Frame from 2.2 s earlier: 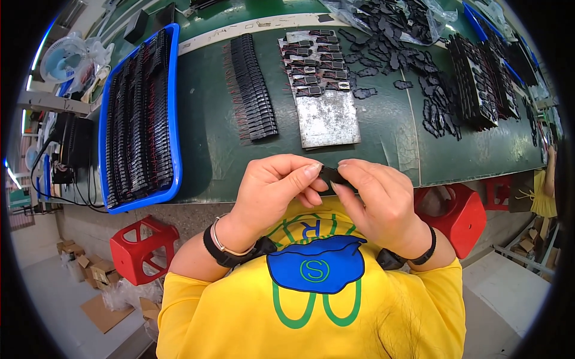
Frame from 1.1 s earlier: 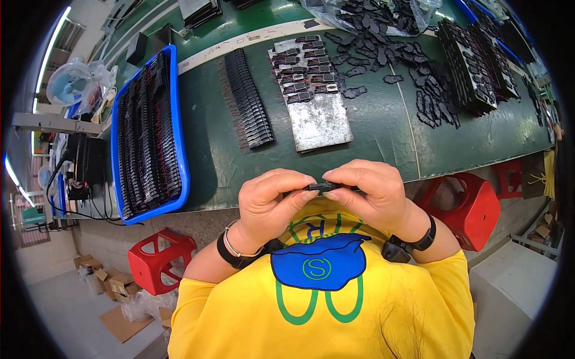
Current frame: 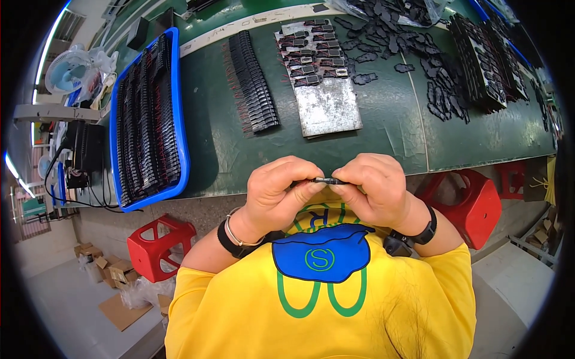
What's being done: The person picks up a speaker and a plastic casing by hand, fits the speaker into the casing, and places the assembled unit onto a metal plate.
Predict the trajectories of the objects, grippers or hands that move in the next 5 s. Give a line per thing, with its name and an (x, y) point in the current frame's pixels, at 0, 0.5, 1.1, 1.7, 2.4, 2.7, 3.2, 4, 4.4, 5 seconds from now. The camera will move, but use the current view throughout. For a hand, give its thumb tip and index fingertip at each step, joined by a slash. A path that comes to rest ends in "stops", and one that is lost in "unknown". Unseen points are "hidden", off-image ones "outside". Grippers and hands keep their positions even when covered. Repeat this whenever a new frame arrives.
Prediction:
small wired speaker: (327, 180) (325, 177) (271, 134) (267, 132) stops
black plastic casing: (330, 180) (327, 177) (272, 134) (267, 132) stops
small wired speaker: (307, 81) (307, 81) (308, 82) (313, 149) (324, 166) (323, 168) (326, 170) (330, 175) stops
black plastic casing: (364, 78) (364, 78) (364, 78) (364, 78) (364, 78) (364, 78) (364, 78) (364, 78) (362, 79) (404, 113)
left hand: (319, 187)/(318, 178) (310, 180)/(313, 170) (261, 144)/(259, 135) (297, 154)/(301, 141) (318, 174)/(322, 166) (311, 173)/(314, 163) (312, 161)/(320, 164) (300, 164)/(309, 165) (302, 171)/(310, 168) unknown
right hand: (333, 186)/(340, 177) (327, 185)/(339, 174) (326, 88)/(326, 77) (331, 156)/(329, 140) (332, 172)/(328, 156) (334, 179)/(332, 164) (337, 178)/(336, 173) (341, 173)/(344, 158) (369, 87)/(358, 69) (404, 122)/(403, 102)

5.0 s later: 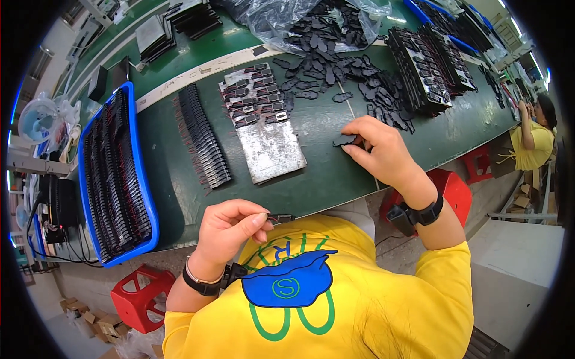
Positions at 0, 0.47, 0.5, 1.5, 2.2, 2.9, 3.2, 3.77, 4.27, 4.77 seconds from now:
small wired speaker: (285, 213) (285, 211) (285, 210) (278, 204) (276, 205) (270, 214) (275, 220) (275, 221) (273, 219) (225, 188)
black plastic casing: (347, 140) (345, 137) (345, 137) (283, 205) (281, 205) (273, 212) (278, 218) (278, 220) (276, 218) (226, 187)
right hand: (348, 148)/(344, 130) (354, 142)/(344, 129) (355, 142)/(346, 128) (300, 211)/(291, 198) (299, 209)/(290, 196) (290, 213)/(285, 202) (288, 223)/(284, 208) (287, 224)/(287, 214) (283, 222)/(279, 213) (297, 118)/(294, 105)

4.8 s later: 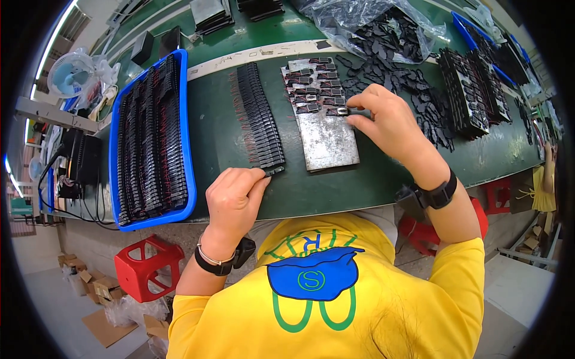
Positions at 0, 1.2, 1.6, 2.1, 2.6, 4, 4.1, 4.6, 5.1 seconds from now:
small wired speaker: (339, 111) (329, 207) (330, 207) (326, 205) (328, 207) stops
black plastic casing: (397, 105) (397, 105) (397, 105) (397, 105) (397, 105) (397, 105) (398, 104) (392, 114) (398, 147)
left hand: (265, 182)/(263, 178) (321, 210)/(322, 201) (318, 211)/(320, 204) (318, 215)/(319, 208) (317, 213)/(318, 200) (300, 202)/(306, 202) stops
right hand: (354, 116)/(354, 103) (338, 216)/(337, 203) (337, 214)/(336, 200) (335, 213)/(334, 201) (336, 215)/(338, 207) (399, 130)/(402, 112) (403, 116)/(400, 100) (392, 127)/(387, 112) (400, 153)/(402, 139)

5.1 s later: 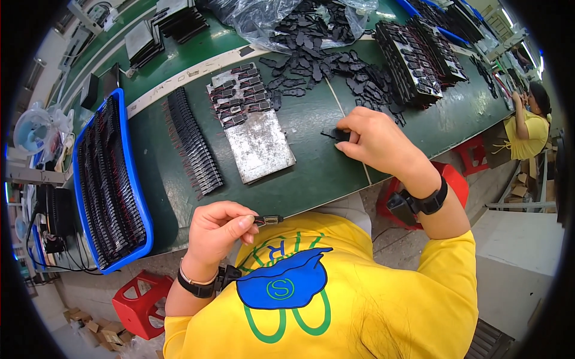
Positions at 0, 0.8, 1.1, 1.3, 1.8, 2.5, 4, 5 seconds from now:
small wired speaker: (270, 220) (274, 208) (273, 208) (276, 204) (279, 200) (285, 223) (279, 209) (274, 217)
black plastic casing: (339, 136) (326, 149) (329, 146) (327, 149) (305, 182) (282, 216) hidden (275, 216)
left hand: (245, 219)/(251, 216) (250, 209)/(257, 205) (249, 208)/(257, 205) (248, 205)/(256, 200) (251, 202)/(259, 198) (258, 219)/(269, 215) (262, 208)/(273, 204) (265, 226)/(260, 216)
right hand: (344, 141)/(342, 126) (341, 150)/(340, 143) (341, 150)/(337, 137) (337, 151)/(334, 140) (318, 179)/(312, 172) (301, 215)/(289, 210) unknown

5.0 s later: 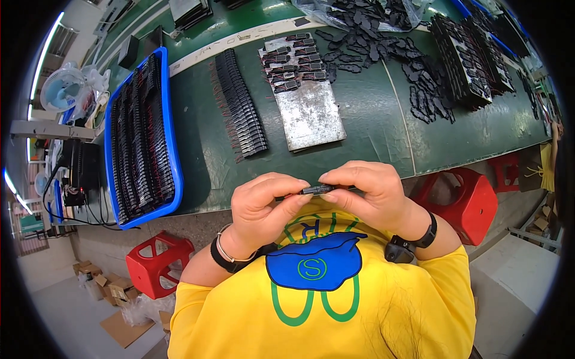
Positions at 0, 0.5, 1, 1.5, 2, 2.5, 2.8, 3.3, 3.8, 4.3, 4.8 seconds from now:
small wired speaker: (315, 190) (318, 195) (324, 204) (270, 164) (263, 154) (261, 154) (261, 154) (261, 154) hidden hidden hidden
black plastic casing: (318, 189) (320, 195) (326, 204) (271, 164) (264, 154) (261, 154) (261, 154) (261, 154) hidden hidden hidden
small wired speaker: (287, 86) (287, 86) (287, 86) (287, 86) (289, 87) (291, 99) (282, 175) (295, 187) (298, 165) (313, 164) (322, 172)
left hand: (305, 198)/(303, 187) (311, 201)/(309, 190) (313, 214)/(315, 203) (266, 180)/(261, 172) (254, 165)/(248, 156) (255, 168)/(250, 158) (270, 166)/(277, 158) (283, 180)/(286, 173) (289, 171)/(294, 163) (302, 163)/(311, 160) (310, 163)/(317, 167)
right hand: (327, 200)/(326, 181) (326, 198)/(332, 189) (332, 214)/(335, 204) (334, 182)/(333, 167) (301, 94)/(295, 82) (298, 108)/(295, 95) (296, 176)/(290, 167) (305, 188)/(294, 174) (316, 174)/(308, 163) (331, 173)/(325, 165) (341, 182)/(333, 172)

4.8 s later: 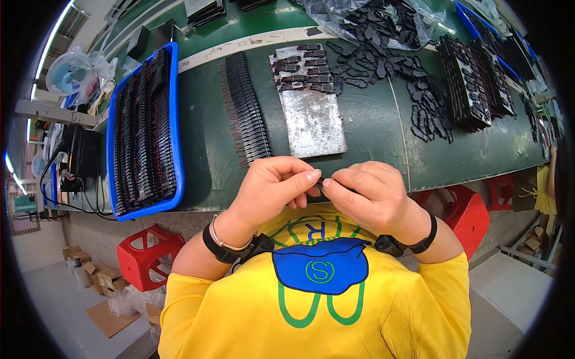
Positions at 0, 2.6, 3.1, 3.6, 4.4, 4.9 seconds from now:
small wired speaker: (322, 183) (328, 197) (327, 196) (337, 185) (326, 183) (327, 182)
black plastic casing: hidden (430, 134) (426, 134) (428, 150) (335, 185) (334, 184)
left hand: (310, 173)/(317, 177) (303, 192)/(309, 191) (302, 191)/(308, 190) (312, 178)/(318, 180) (316, 174)/(325, 178) (315, 178)/(325, 181)
right hand: (339, 194)/(333, 184) (433, 143)/(438, 130) (429, 139)/(431, 130) (428, 161)/(433, 145) (348, 194)/(346, 177) (346, 192)/(343, 176)

